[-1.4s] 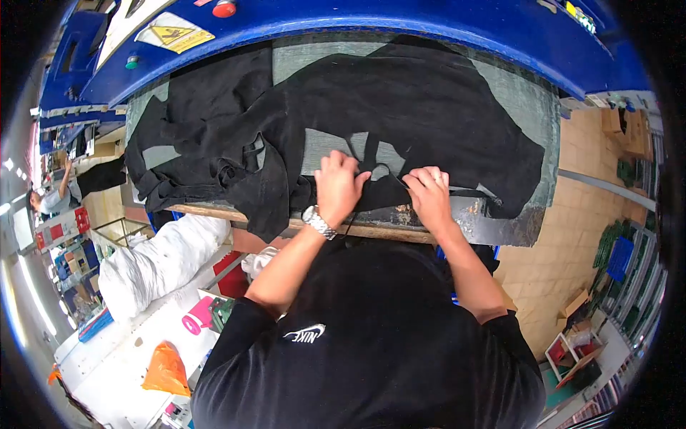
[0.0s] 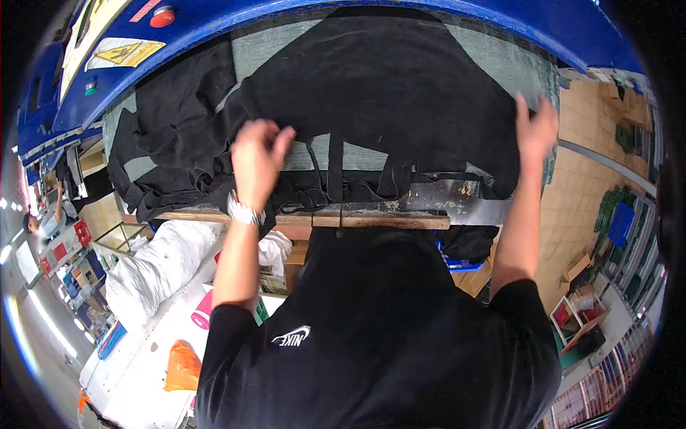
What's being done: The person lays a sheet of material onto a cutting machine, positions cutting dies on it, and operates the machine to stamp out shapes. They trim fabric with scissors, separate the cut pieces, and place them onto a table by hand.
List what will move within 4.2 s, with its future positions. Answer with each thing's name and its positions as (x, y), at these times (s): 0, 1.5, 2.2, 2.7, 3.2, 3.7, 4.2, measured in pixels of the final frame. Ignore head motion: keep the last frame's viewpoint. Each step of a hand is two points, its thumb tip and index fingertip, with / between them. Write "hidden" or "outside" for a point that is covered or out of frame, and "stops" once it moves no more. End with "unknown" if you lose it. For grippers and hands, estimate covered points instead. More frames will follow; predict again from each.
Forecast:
large black fabric sheet: (359, 91) (390, 104) (387, 103) (391, 104) (383, 91) (366, 88) (363, 85)
left hand: (292, 133)/(276, 134) (313, 92)/(296, 78) (287, 77)/(269, 74) (271, 77)/(261, 79) (284, 84)/(266, 82) (333, 144)/(325, 137) (250, 113)/(232, 105)
right hand: (518, 96)/(540, 97) (424, 197)/(438, 203) (447, 226)/(459, 222) (522, 127)/(535, 134) (519, 71)/(534, 63) (431, 0)/outside (356, 177)/(349, 155)

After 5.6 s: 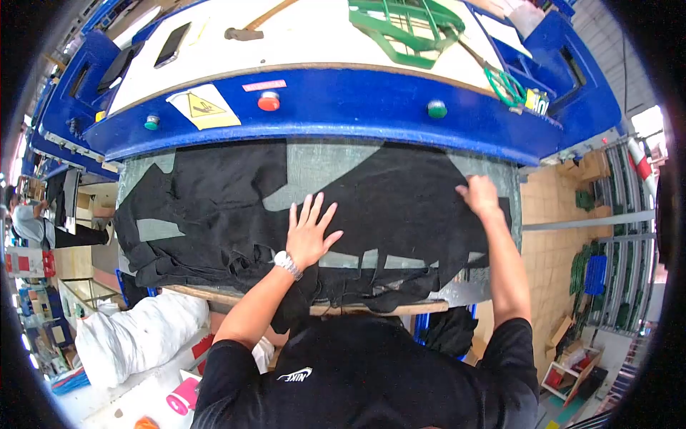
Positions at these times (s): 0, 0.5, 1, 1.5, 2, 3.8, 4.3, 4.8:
green cutting die: (405, 30) (421, 41) (405, 126) (385, 206) (379, 211) hidden (383, 213) (383, 213)
green cutting die: (413, 13) hidden hidden hidden hidden hidden (467, 204) (491, 231)
left hand: (341, 233)/(335, 204) (330, 233)/(319, 204) unknown
right hand: (454, 180)/(460, 165) (354, 15)/(394, 3) unknown

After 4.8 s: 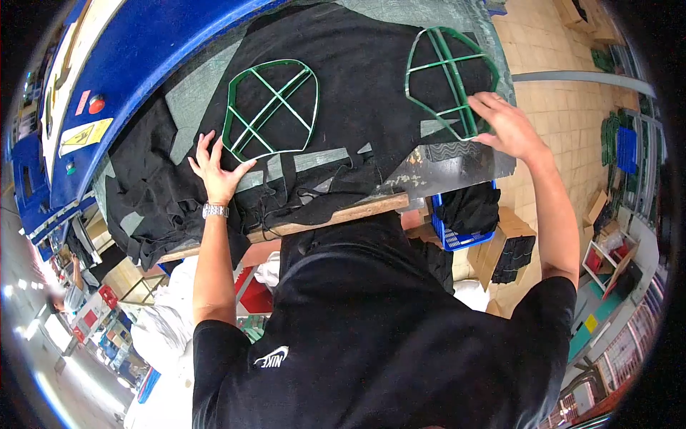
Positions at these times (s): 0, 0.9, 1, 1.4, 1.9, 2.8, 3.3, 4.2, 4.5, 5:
large black fabric sheet: (316, 99) (316, 99) (316, 99) (316, 99) (309, 105) (314, 134) stops
green cutting die: (451, 84) (382, 86) (381, 86) (387, 90) stops
grey-green sliding cutting board: (289, 123) (289, 123) (289, 123) (289, 123) (289, 123) (289, 123) (297, 123) (282, 100) (292, 99) (268, 91)
left hand: (253, 162)/(225, 136) (253, 163)/(223, 135) (254, 163)/(224, 136) (233, 98)/(223, 81) (298, 13)/(290, 8) (311, 59)/(295, 37) (287, 239)/(277, 222) (288, 207)/(277, 196) (287, 200)/(277, 188) (283, 196)/(271, 183)
right hand: (484, 137)/(471, 99) (447, 94)/(410, 81) (452, 95)/(411, 80) (480, 52)/(496, 48) (470, 35)/(481, 41) (445, 115)/(454, 72) (438, 108)/(442, 71) (290, 129)/(300, 121) (348, 196)/(359, 183) (356, 172)/(360, 161)

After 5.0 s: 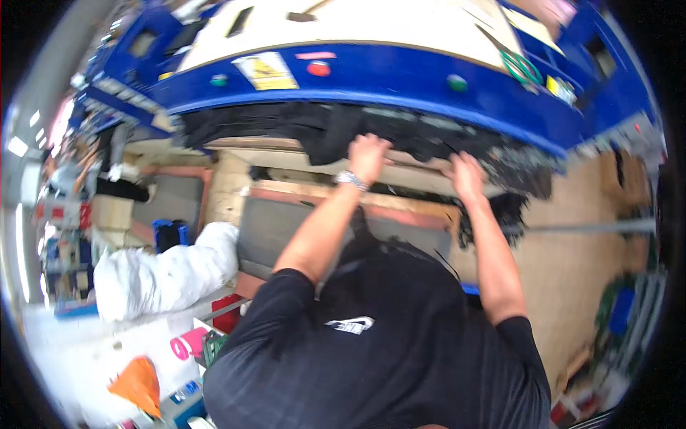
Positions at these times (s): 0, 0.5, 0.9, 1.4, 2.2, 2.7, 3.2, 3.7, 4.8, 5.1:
green cutting die: (407, 105) (407, 105) (407, 105) (407, 105) (407, 105) (407, 105) (419, 139) (463, 114) (451, 106) (451, 106)
green cutting die: (481, 122) (481, 122) (475, 160) (521, 172) (514, 172) stops
grey-green sliding cutting board: (364, 129) (367, 154) (359, 188) stops
cut black fabric piece: hidden hidden (476, 159) (474, 167) (398, 180) (318, 162) (311, 136) stops
cut black fabric piece: hidden hidden (404, 155) (404, 155) (404, 155) (404, 155) (404, 155) (404, 155) (381, 139) (375, 146)
left hand: (387, 162)/(386, 146) (400, 175)/(396, 161) (445, 176)/(442, 177) (473, 175)/(468, 178) (393, 196)/(390, 187) (293, 160)/(292, 157) (367, 151)/(367, 145) (387, 124)/(375, 113) (357, 117)/(356, 98) (335, 113)/(332, 90)
right hand: (447, 170)/(454, 160) (457, 177)/(463, 165) (459, 181)/(465, 150) (512, 189)/(517, 160) (423, 185)/(418, 177) (353, 129)/(357, 116) (394, 153)/(412, 123) (473, 102)/(468, 89) (380, 103)/(369, 110) (371, 127)/(354, 140)

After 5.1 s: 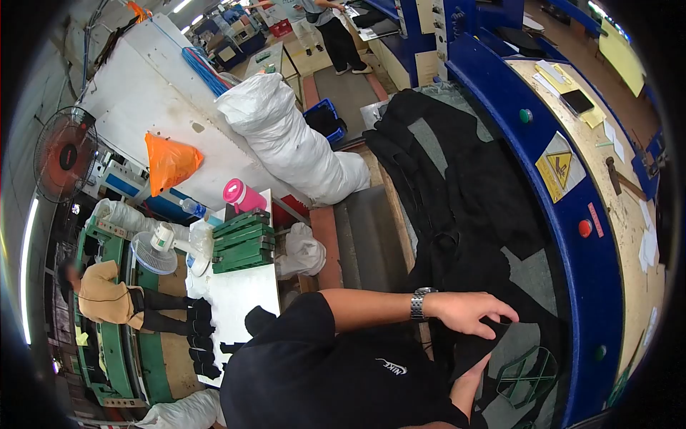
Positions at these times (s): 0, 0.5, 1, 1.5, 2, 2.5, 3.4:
cut black fabric piece: (475, 268) (475, 268) (493, 293) (483, 274) (504, 259) (360, 283) (228, 297)
cut black fabric piece: (477, 345) (481, 329) (491, 300) (486, 278) (507, 261) (355, 287) (228, 297)
left hand: (491, 338)/(516, 318) (459, 321)/(460, 314) (469, 289)/(466, 291) (459, 285)/(456, 286) (480, 277)/(472, 273) (348, 314)/(349, 302) (287, 341)/(292, 337)
right hand: (495, 331)/(481, 318) (508, 328)/(509, 323) (526, 288)/(528, 288) (511, 258)/(520, 251) (532, 242)/(540, 237) (359, 235)/(358, 224) (276, 319)/(271, 314)

